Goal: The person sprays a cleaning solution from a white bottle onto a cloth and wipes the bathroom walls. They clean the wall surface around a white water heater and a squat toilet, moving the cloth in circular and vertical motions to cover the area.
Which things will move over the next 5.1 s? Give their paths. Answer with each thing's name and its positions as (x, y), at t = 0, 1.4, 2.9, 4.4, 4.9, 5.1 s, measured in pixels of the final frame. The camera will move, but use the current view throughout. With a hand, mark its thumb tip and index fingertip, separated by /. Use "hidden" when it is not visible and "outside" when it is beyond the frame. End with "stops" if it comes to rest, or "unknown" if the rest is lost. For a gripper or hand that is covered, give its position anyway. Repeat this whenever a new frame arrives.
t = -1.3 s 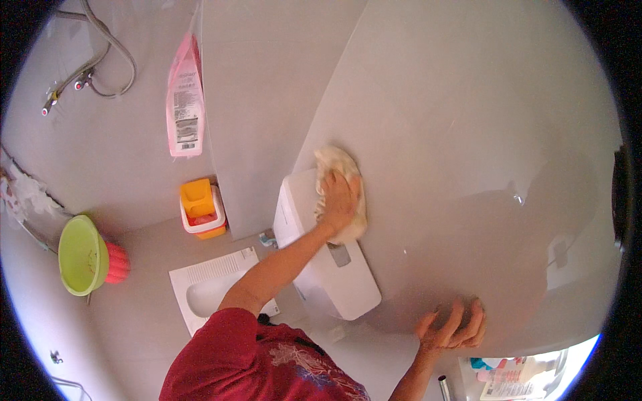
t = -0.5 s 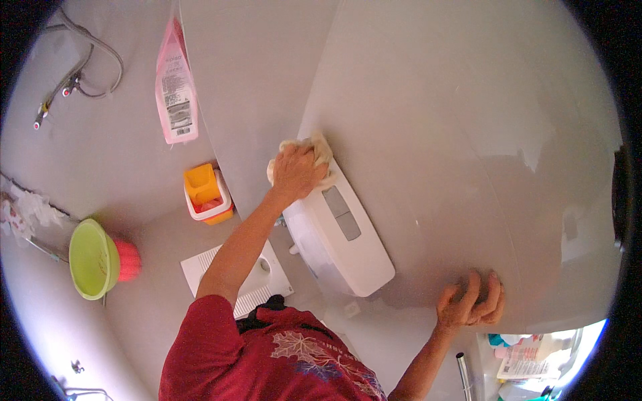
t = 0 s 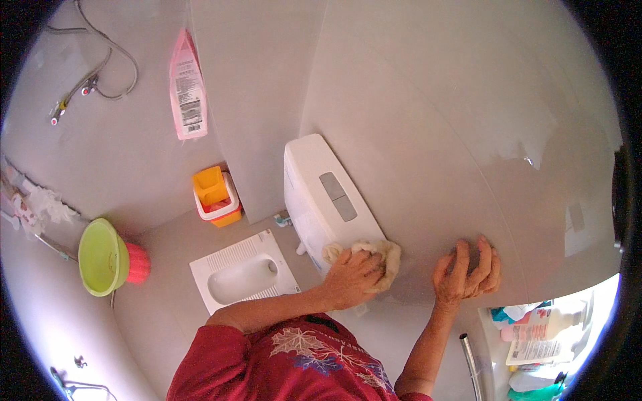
beige cleaning cloth: (366, 261) (383, 286) (513, 198) (429, 218) (439, 307) (446, 337)
left hand: (375, 286)/(380, 265) (372, 274)/(390, 275) (367, 285)/(378, 258) (361, 289)/(376, 258) (345, 297)/(351, 271) (309, 322)/(308, 302)
right hand: (459, 252)/(462, 244) (383, 304)/(397, 284) (494, 211)/(502, 187) (419, 239)/(420, 223) (431, 325)/(434, 317) (436, 349)/(439, 343)

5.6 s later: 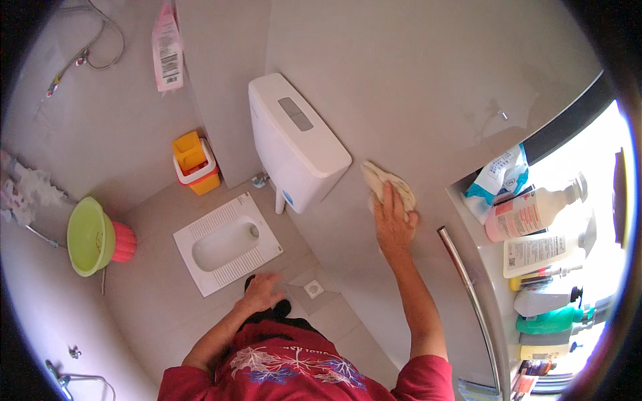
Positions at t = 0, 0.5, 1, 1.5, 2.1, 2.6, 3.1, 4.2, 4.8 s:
beige cleaning cloth: (389, 188) (374, 201) (442, 279) (414, 214) (464, 330) (468, 357) (444, 283) (350, 204) (317, 197)
left hand: (281, 294)/(280, 277) (273, 295)/(273, 280) (254, 284)/(257, 269) (258, 292)/(261, 276) (292, 343)/(294, 328) (297, 357)/(300, 342) (268, 331)/(272, 316) (327, 184)/(331, 161) (333, 171)/(334, 159)
right hand: (382, 212)/(379, 199) (372, 221)/(372, 214) (433, 279)/(445, 274) (406, 231)/(409, 223) (460, 332)/(468, 334) (476, 355)/(489, 362) (432, 279)/(443, 278) (347, 217)/(344, 204) (306, 202)/(324, 194)

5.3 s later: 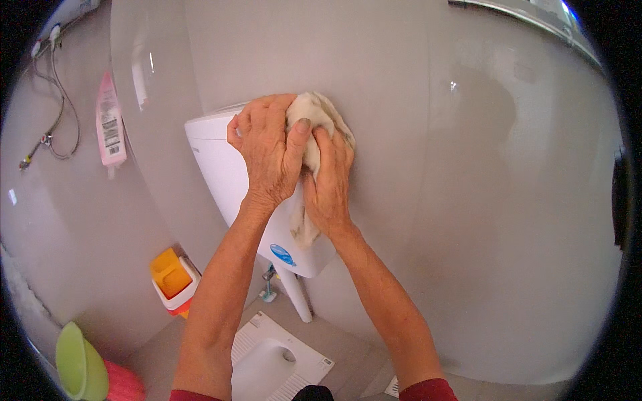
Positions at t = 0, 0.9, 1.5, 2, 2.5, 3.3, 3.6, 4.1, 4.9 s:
beige cleaning cloth: (318, 145) (380, 241) (421, 175) (575, 204) (580, 189) (607, 264) hidden hidden (606, 175)
left hand: (309, 126)/(294, 102) (310, 125)/(297, 98) (307, 126)/(294, 98) (292, 125)/(283, 98) (293, 124)/(283, 96) (270, 117)/(260, 90) (445, 181)/(441, 138) (527, 241)/(543, 209) (531, 245)/(543, 210)
right hand: (306, 173)/(316, 134) (382, 251)/(377, 240) (430, 198)/(430, 181) (571, 221)/(584, 199) (570, 199)/(588, 182) unknown

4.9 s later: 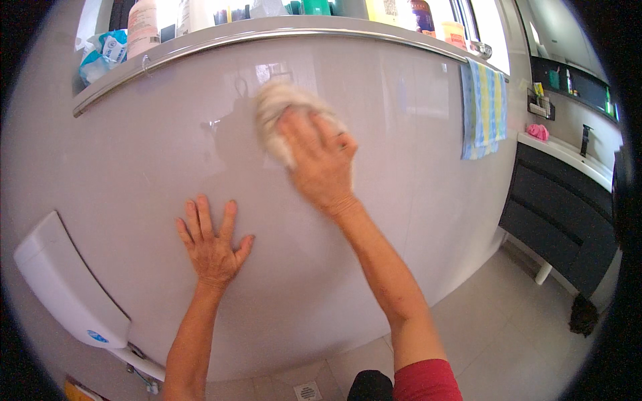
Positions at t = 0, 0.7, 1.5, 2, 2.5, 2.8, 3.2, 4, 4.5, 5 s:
beige cleaning cloth: (296, 122) (283, 188) (407, 250) (357, 214) (348, 228) (288, 307) (399, 276) (364, 220) (297, 289) (286, 190)
right hand: (299, 153)/(293, 122) (287, 209)/(272, 191) (396, 246)/(420, 239) (345, 235)/(351, 209) (324, 254)/(334, 231) (293, 317)/(286, 306) (390, 268)/(414, 265) (355, 233)/(366, 208) (289, 305)/(283, 297) (285, 210)/(282, 179)

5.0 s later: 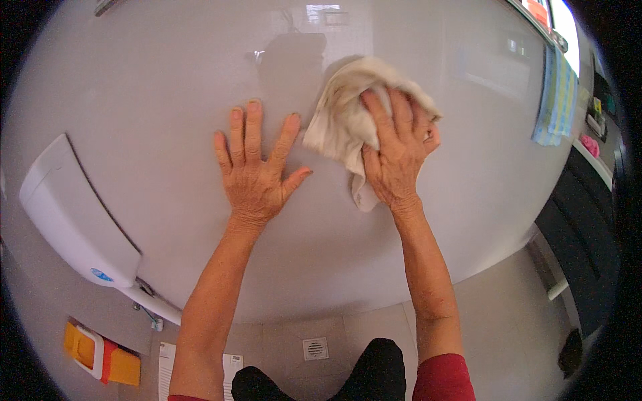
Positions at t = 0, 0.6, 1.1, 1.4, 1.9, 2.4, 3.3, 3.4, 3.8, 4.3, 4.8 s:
beige cleaning cloth: (361, 115) (309, 255) (285, 136) (274, 204) (293, 265) (223, 150) (438, 235) (450, 243) (425, 262) (430, 186) (476, 238)
left hand: (313, 166)/(287, 117) (291, 166)/(267, 119) (196, 177)/(164, 154) (200, 179)/(166, 155) (203, 180)/(170, 155) (193, 178)/(171, 153) (187, 177)/(160, 151) (188, 178)/(160, 151) (186, 182)/(157, 156) unknown
right hand: (354, 139)/(359, 101) (304, 272)/(293, 264) (287, 145)/(274, 121) (265, 228)/(259, 214) (294, 281)/(278, 275) (218, 167)/(204, 146) (433, 230)/(451, 223) (449, 237)/(461, 234) (427, 259)/(434, 257) (417, 190)/(442, 175) (470, 229)/(476, 229)

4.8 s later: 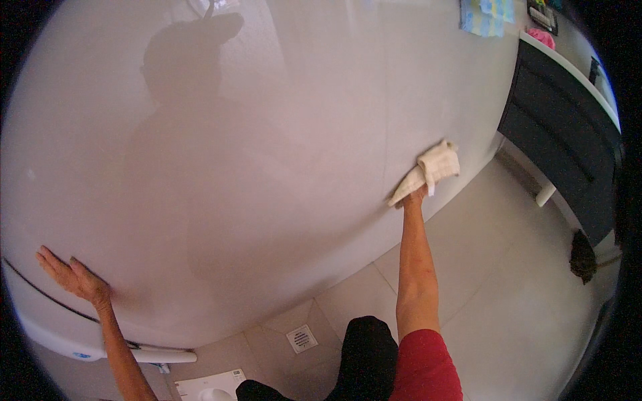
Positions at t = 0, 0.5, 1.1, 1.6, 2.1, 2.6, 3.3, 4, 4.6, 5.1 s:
beige cleaning cloth: (429, 170) (381, 244) (271, 208) (361, 249) (211, 252) (173, 228) (72, 233) (48, 222) (157, 296) (28, 234)
left hand: (72, 256)/(45, 247) (73, 253)/(44, 243) (75, 255)/(47, 246) (77, 250)/(48, 244) (78, 250)/(49, 243) (182, 323)/(155, 316) (242, 350)/(231, 343) (240, 353)/(231, 346) (240, 356)/(232, 348) (241, 356)/(237, 348)
right hand: (417, 162)/(427, 159) (389, 227)/(393, 226) (261, 213)/(298, 177) (369, 235)/(375, 230) (206, 268)/(194, 254) (163, 249)/(155, 223) (80, 249)/(68, 233) (49, 229)/(39, 218) (164, 304)/(153, 305) (27, 240)/(18, 232)

